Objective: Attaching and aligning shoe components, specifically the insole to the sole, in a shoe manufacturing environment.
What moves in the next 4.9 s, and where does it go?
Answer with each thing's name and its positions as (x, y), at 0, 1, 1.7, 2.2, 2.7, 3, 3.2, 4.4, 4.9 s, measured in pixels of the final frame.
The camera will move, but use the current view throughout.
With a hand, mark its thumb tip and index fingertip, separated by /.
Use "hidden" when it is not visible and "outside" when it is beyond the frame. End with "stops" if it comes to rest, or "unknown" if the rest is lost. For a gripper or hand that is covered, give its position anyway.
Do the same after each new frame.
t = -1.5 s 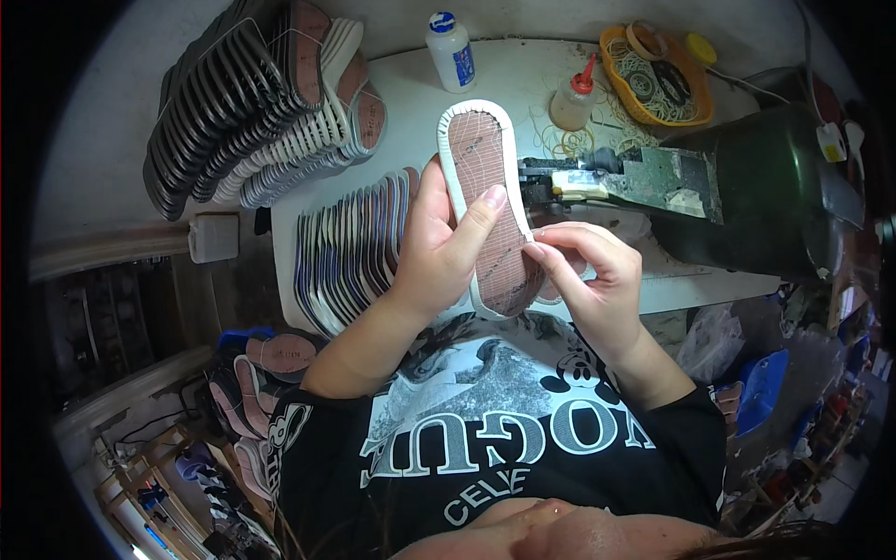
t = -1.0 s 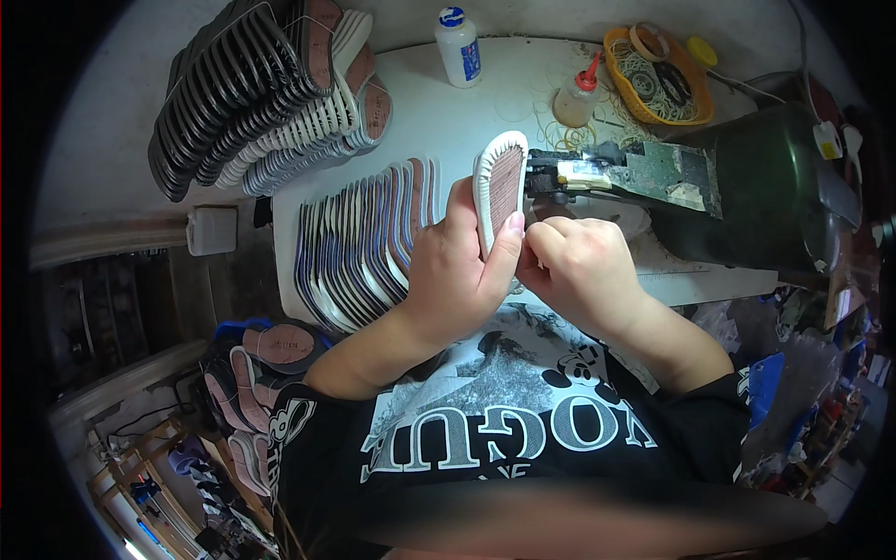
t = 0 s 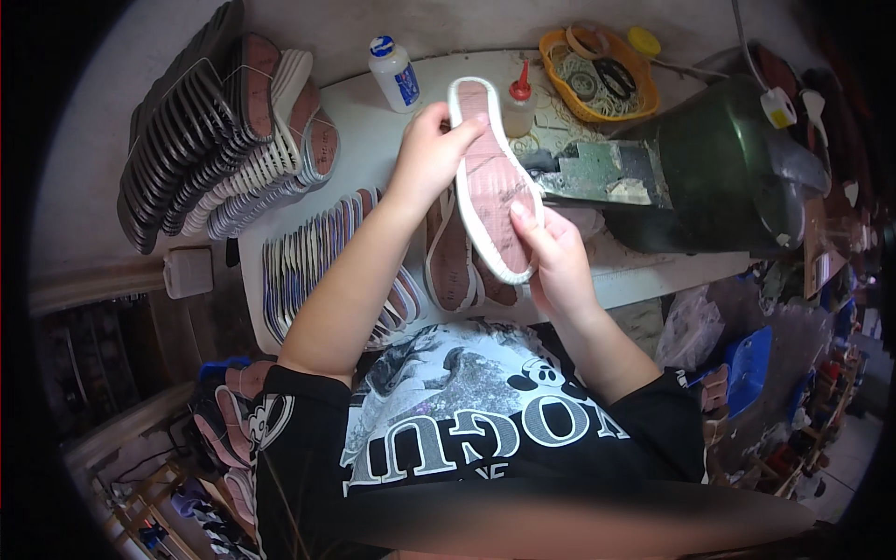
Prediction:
pink insole with white edging: (491, 185) (448, 252) (426, 239) hidden hidden hidden hidden hidden hidden
small stack of white and pink insoles: (455, 255) (455, 255) (418, 254) (437, 258) (397, 311) (396, 310) (391, 301) (439, 298) (442, 291)
left hand: (482, 125)/(469, 124) (414, 269)/(392, 250) (444, 224)/(429, 211) (442, 218)/(412, 205) (377, 291)/(382, 250) (443, 336)/(382, 230) (478, 324)/(367, 229) (496, 329)/(409, 285) (490, 325)/(447, 273)
right hand: (516, 219)/(493, 218) (474, 273)/(489, 264) (438, 294)/(436, 238) (464, 261)/(470, 231) (444, 321)/(445, 244) (442, 326)/(448, 246) (448, 317)/(457, 240) (450, 336)/(461, 260) (450, 331)/(461, 253)

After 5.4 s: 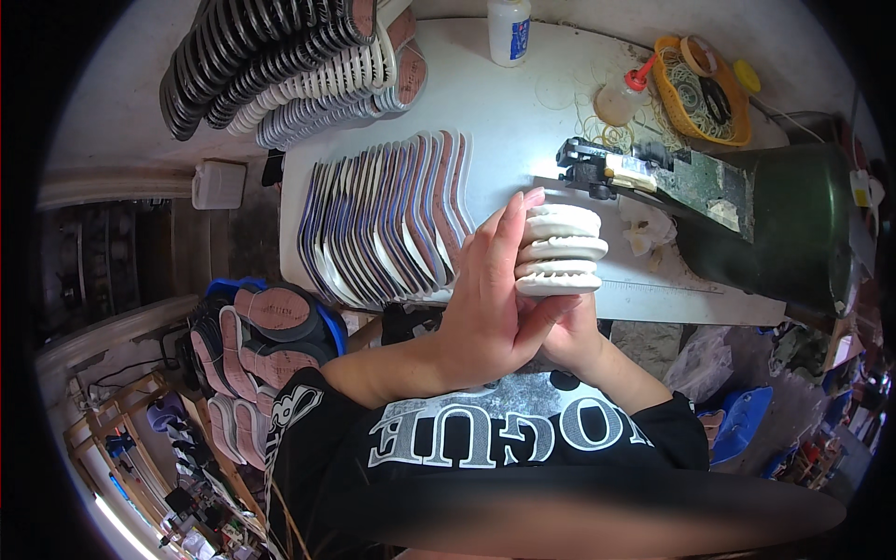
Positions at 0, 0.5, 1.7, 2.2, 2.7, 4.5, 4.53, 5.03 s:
small stack of white and pink insoles: (557, 253) (563, 267) (544, 248) (497, 187) (537, 228) stops
pink insole with white edging: hidden hidden hidden hidden (466, 204) (561, 175) (562, 177) (587, 178)
left hand: (573, 307)/(514, 197) (568, 284)/(543, 215) (552, 272)/(506, 201) (509, 176)/(455, 125) (477, 210)/(465, 190) (572, 167)/(562, 133) (570, 162)/(559, 130) (592, 121)/(581, 121)
right hand: (509, 308)/(545, 221) (532, 343)/(590, 194) (516, 289)/(565, 190) (491, 247)/(534, 181) (569, 260)/(584, 225) (571, 216)/(559, 234) (574, 215)/(560, 232) (605, 261)/(586, 256)

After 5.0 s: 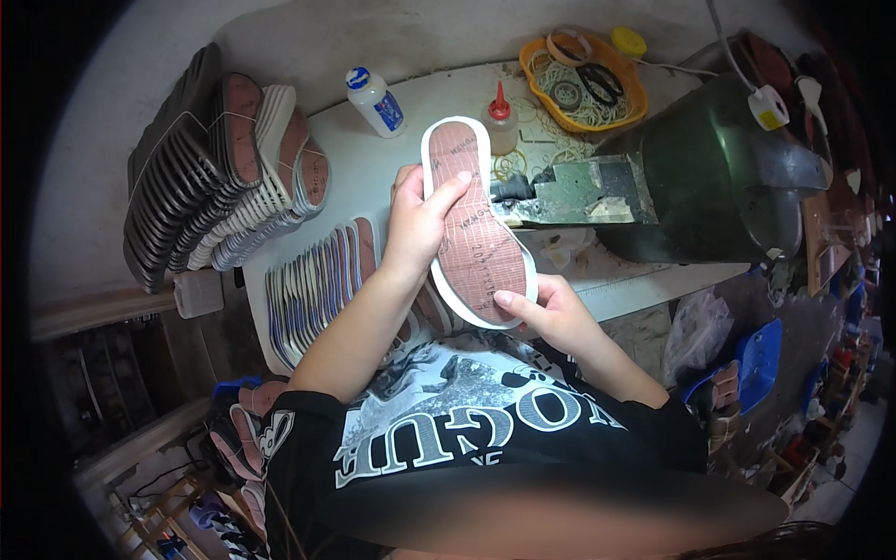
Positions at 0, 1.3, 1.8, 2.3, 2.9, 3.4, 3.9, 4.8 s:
pink insole with white edging: (472, 228) (437, 217) (458, 274) (481, 268) (478, 225) (465, 197) (436, 214) (485, 286)
left hand: (462, 174)/(460, 172) (459, 220)/(435, 187) (482, 230)/(449, 252) (486, 224)/(461, 244) (461, 160)/(435, 194) (468, 208)/(464, 165) (465, 212)/(442, 192) (486, 217)/(466, 254)
right hand: (504, 299)/(491, 297) (490, 233)/(470, 246) (496, 249)/(480, 246) (491, 251)/(476, 252) (490, 285)/(474, 290) (484, 234)/(464, 240) (494, 233)/(468, 239) (497, 218)/(478, 230)

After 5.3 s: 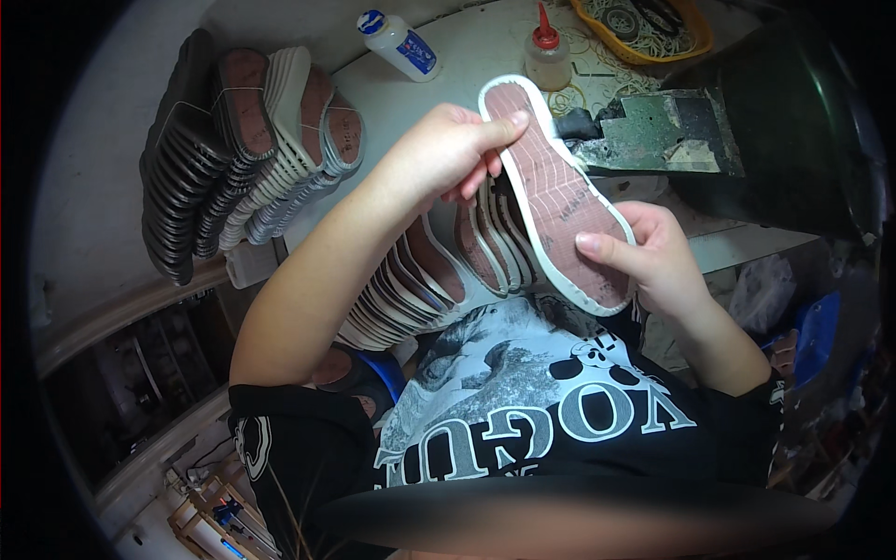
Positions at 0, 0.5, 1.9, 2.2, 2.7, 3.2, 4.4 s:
pink insole with white edging: (557, 196) (479, 221) hidden hidden hidden (480, 246) (480, 246)
pink insole with white edging: hidden hidden (485, 196) (512, 180) (532, 166) (510, 154) (506, 199)
left hand: (531, 119)/(496, 171) (432, 179)/(432, 180) (513, 186)/(495, 155) (502, 112)/(492, 101) (526, 93)/(509, 97) (527, 139)/(523, 88) (523, 134)/(493, 164)
right hand: (584, 244)/(569, 233) (495, 287)/(502, 269) (516, 247)/(521, 259) (557, 261)/(543, 249) (547, 259)/(532, 262) (533, 201)/(512, 216) (524, 205)/(513, 191)

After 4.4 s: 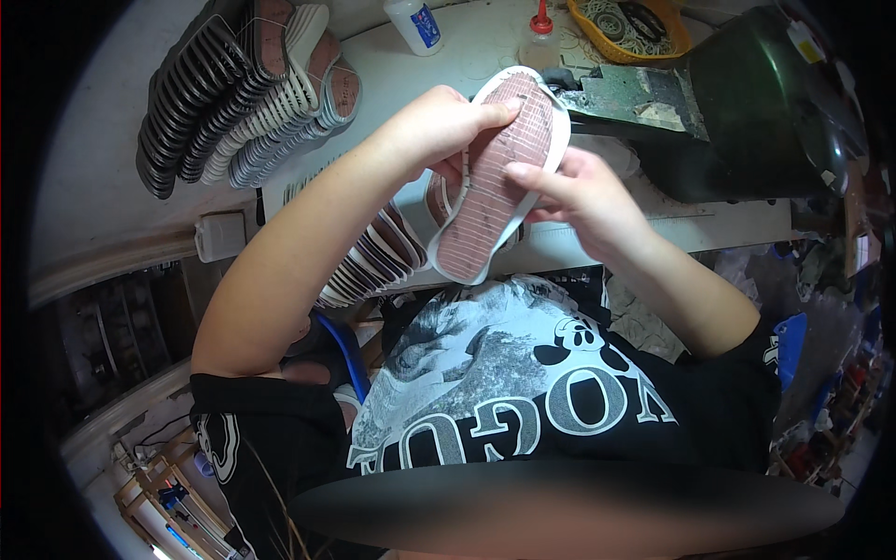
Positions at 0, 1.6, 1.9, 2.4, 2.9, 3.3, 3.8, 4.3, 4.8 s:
pink insole with white edging: (500, 171) (515, 129) (498, 135) (497, 206) (554, 181) (463, 180) (450, 201) (461, 185) (494, 185)
left hand: (522, 111)/(486, 149) (519, 128)/(500, 101) (520, 128)/(496, 114) (532, 126)/(507, 156) (527, 115)/(475, 157) (433, 100)/(436, 139) (433, 172)/(448, 165) (466, 201)/(453, 201) (470, 139)/(483, 140)
right hand: (522, 165)/(508, 161) (549, 147)/(518, 165) (557, 134)/(527, 158) (546, 118)/(527, 142) (599, 203)/(573, 211) (489, 227)/(474, 226) (479, 206)/(486, 188) (479, 208)/(499, 207) (546, 265)/(524, 249)

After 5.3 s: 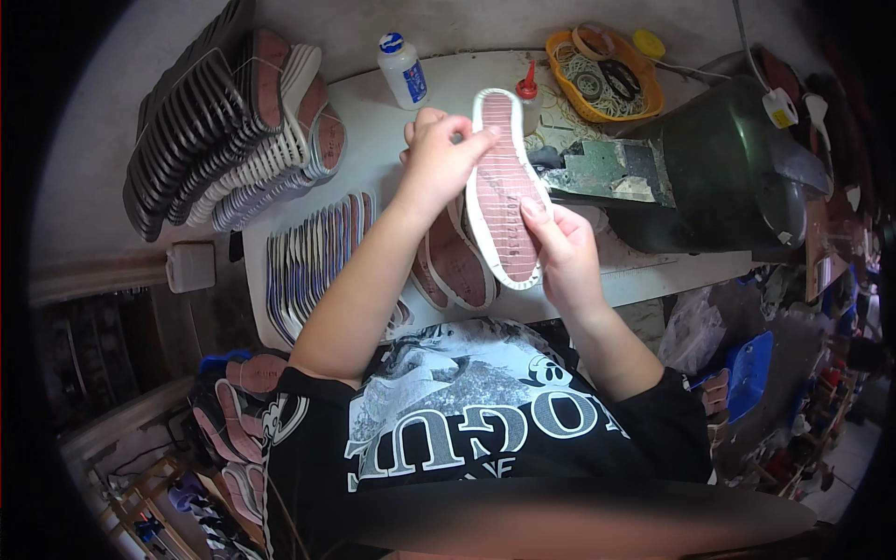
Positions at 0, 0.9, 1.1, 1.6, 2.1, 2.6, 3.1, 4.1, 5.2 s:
pink insole with white edging: (504, 192) (404, 229) stops
pink insole with white edging: hidden (339, 256) (339, 256) (339, 256) (372, 256) (415, 235) (508, 249) (555, 194) (537, 135)
left hand: (493, 135)/(463, 149) (403, 270)/(394, 255) (382, 256)/(375, 253) (264, 294)/(268, 293) (324, 285)/(286, 254) (448, 263)/(402, 215) (483, 217)/(498, 206) (512, 145)/(496, 134) (512, 161)/(508, 120)
right hand: (527, 207)/(507, 210) (440, 229)/(406, 238) (428, 232)/(395, 236) (392, 273)/(390, 237) (400, 278)/(410, 283) (459, 269)/(451, 257) (498, 247)/(472, 260) (530, 267)/(510, 256) (518, 209)/(491, 216)

